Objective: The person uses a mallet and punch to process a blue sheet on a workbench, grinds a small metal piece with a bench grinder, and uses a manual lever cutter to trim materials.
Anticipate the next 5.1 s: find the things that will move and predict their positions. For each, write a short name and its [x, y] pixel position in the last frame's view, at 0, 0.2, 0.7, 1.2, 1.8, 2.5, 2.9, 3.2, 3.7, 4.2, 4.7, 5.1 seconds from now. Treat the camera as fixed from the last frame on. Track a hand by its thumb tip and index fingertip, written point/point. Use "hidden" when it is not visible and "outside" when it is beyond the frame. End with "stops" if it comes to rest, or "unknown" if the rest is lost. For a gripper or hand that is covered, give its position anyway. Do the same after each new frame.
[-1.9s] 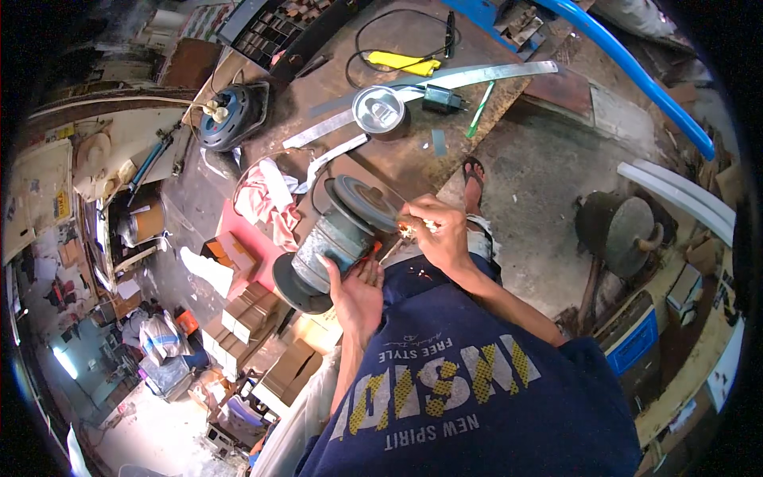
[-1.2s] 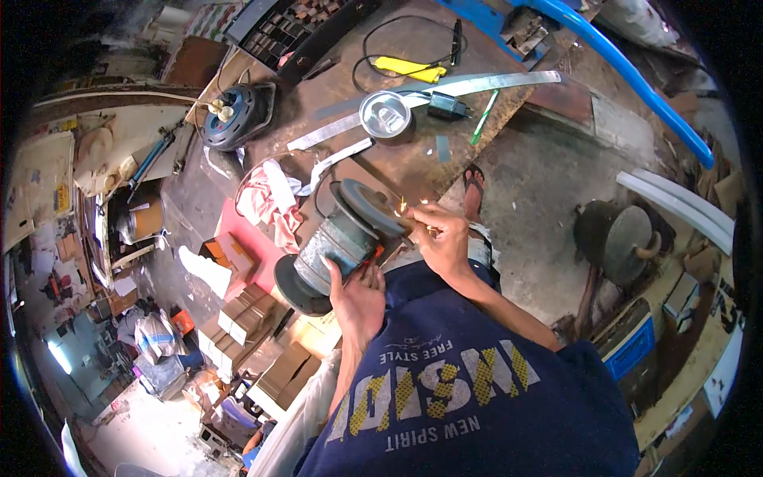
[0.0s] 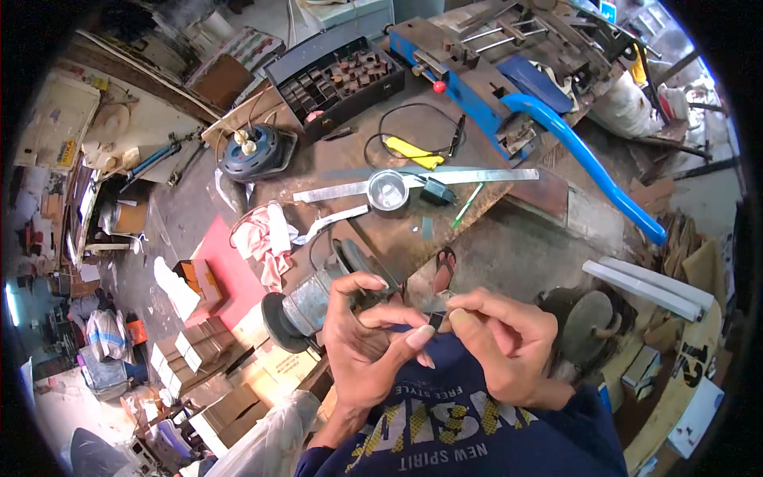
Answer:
small metal blade piece: [436, 320] [441, 314] [427, 297] [401, 293] [405, 290] [518, 411] hidden hidden hidden [571, 427] [579, 419] [579, 420]
blue wooden die board: [603, 397] [603, 397] [603, 397] [603, 397] [603, 397] [603, 397] [603, 397] [603, 397] [603, 397] [580, 413] [583, 413] [589, 421]
left hand: [423, 326]/[377, 279] [425, 324]/[380, 273] [407, 305]/[365, 269] [317, 299]/[295, 289] [332, 296]/[316, 283] [524, 401]/[521, 393] [540, 459]/[539, 457] [541, 448]/[539, 440] [548, 425]/[581, 401] [550, 428]/[594, 397] [555, 415]/[599, 394] [556, 418]/[598, 394]
right hand: [455, 320]/[448, 299] [460, 317]/[454, 290] [443, 304]/[438, 289] [407, 298]/[407, 285] [412, 302]/[413, 287] [509, 425]/[535, 414] outside/[537, 476] outside [535, 464]/[535, 461] [573, 430]/[573, 428] [580, 422]/[581, 420] [579, 423]/[581, 421]

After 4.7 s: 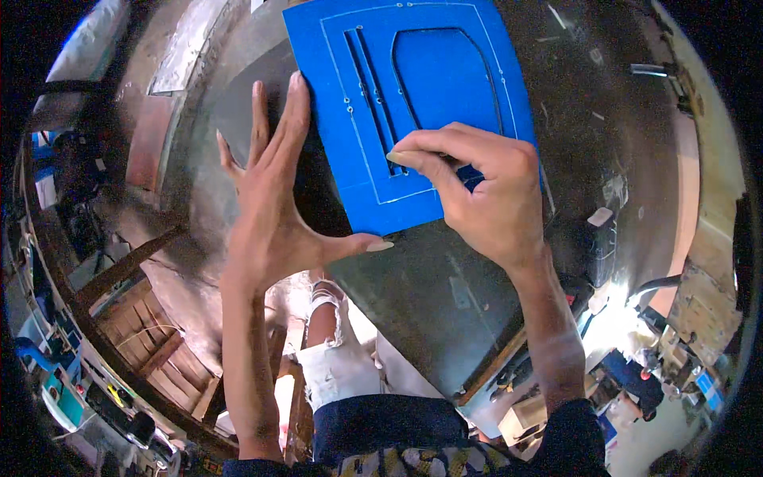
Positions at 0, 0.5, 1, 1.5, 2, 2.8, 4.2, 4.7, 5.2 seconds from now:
small metal blade piece: [392, 162] [395, 169] [394, 171] [409, 254] [406, 168] hidden hidden hidden hidden
blue wooden die board: [411, 105] [413, 109] [411, 108] [434, 106] [434, 106] [434, 106] [423, 101] [393, 149] [381, 170]
white mallet with black taped handle: [602, 241] [602, 241] [602, 241] [602, 241] [602, 241] [571, 237] [509, 239] [535, 271] [478, 302]
left hand: [368, 237]/[306, 75] [375, 240]/[305, 80] [371, 237]/[301, 80] [394, 250]/[389, 237] [369, 167]/[395, 151] [386, 185]/[425, 157] [346, 153]/outside [374, 251]/[230, 164] [329, 283]/[282, 225]
right hand: [412, 152]/[408, 144] [415, 160]/[405, 152] [415, 163]/[406, 148] [426, 264]/[421, 236] [604, 268]/[629, 230] [570, 232]/[599, 228] [488, 307]/[540, 269] [491, 334]/[516, 308] [430, 351]/[490, 325]

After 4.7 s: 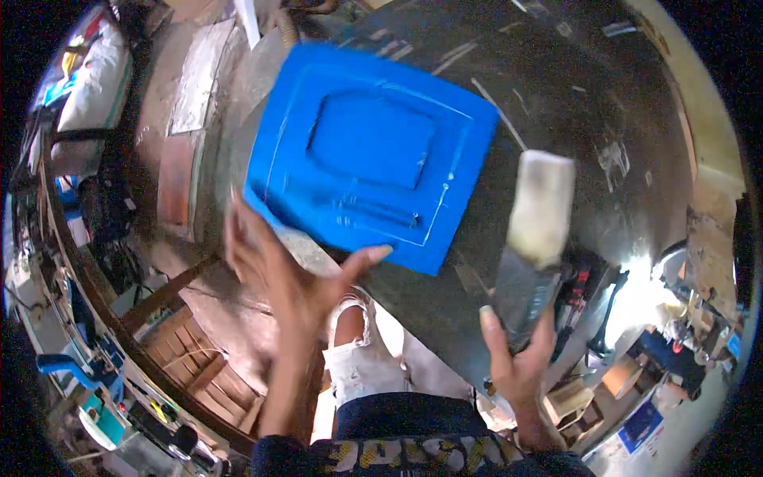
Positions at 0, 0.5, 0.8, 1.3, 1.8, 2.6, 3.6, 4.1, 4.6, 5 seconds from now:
blue wooden die board: [370, 157] [366, 178] [362, 187] [360, 189] [359, 191] [338, 189] [303, 157] [319, 161] stops
white mallet with black taped handle: [533, 248] [483, 288] [497, 289] [504, 279] [452, 266] [552, 181] stops
left hand: [371, 251]/[234, 192] [333, 282]/[288, 238] [347, 296]/[313, 272] [344, 295]/[301, 256] [344, 300]/[304, 262] [323, 306]/[297, 282] [224, 219]/[184, 198] [346, 267]/[305, 203] [338, 264]/[315, 192] [294, 227]/[207, 148]
right hand: [491, 314]/[514, 286] [437, 338]/[490, 306] [442, 333]/[489, 312] [446, 333]/[505, 301] [431, 327]/[473, 294] [466, 238]/[506, 175] [410, 306]/[423, 280] [425, 290]/[436, 276] [419, 289]/[429, 273] [510, 297]/[513, 282]

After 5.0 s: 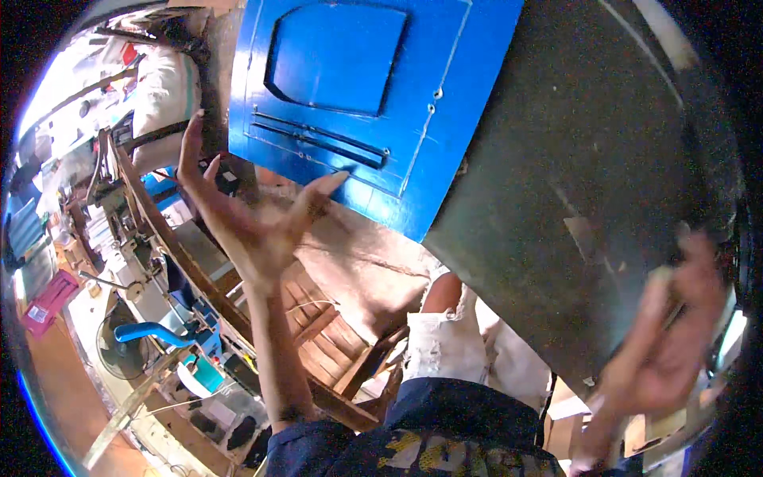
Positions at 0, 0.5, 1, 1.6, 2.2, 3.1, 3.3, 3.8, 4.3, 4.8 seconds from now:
blue wooden die board: [358, 89] [383, 92] [399, 92] [408, 88] [427, 138] [430, 137] [427, 131] [393, 264] hidden hidden
white mallet with black taped handle: [697, 101] hidden hidden hidden [681, 63] stops
left hand: [348, 179]/[209, 116] [405, 241]/[322, 217] [444, 245]/[392, 212] [451, 250]/[394, 211] [487, 284]/[444, 250] [489, 293]/[446, 253] [435, 272]/[381, 228] [347, 372]/[332, 331] outside outside

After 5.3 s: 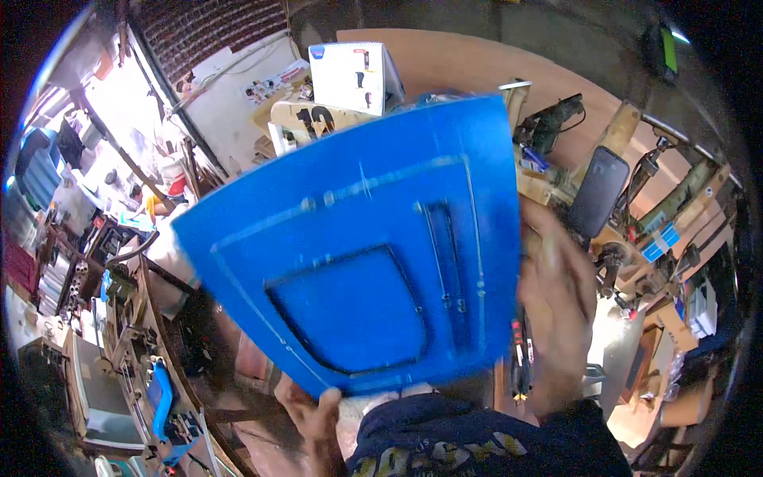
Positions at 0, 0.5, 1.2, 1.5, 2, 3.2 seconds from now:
blue wooden die board: [370, 256] [357, 353] [359, 369] [344, 306] [388, 325] [372, 346]
left hand: [331, 383]/[290, 359] [275, 349]/[291, 325] [302, 346]/[319, 340] [322, 374]/[300, 364] [360, 358]/[364, 352] [250, 321]/[253, 298]
right hand: [522, 243]/[515, 199] [414, 314]/[397, 281] [403, 336]/[382, 310] [407, 267]/[408, 259] [621, 218]/[625, 209] [465, 277]/[429, 305]

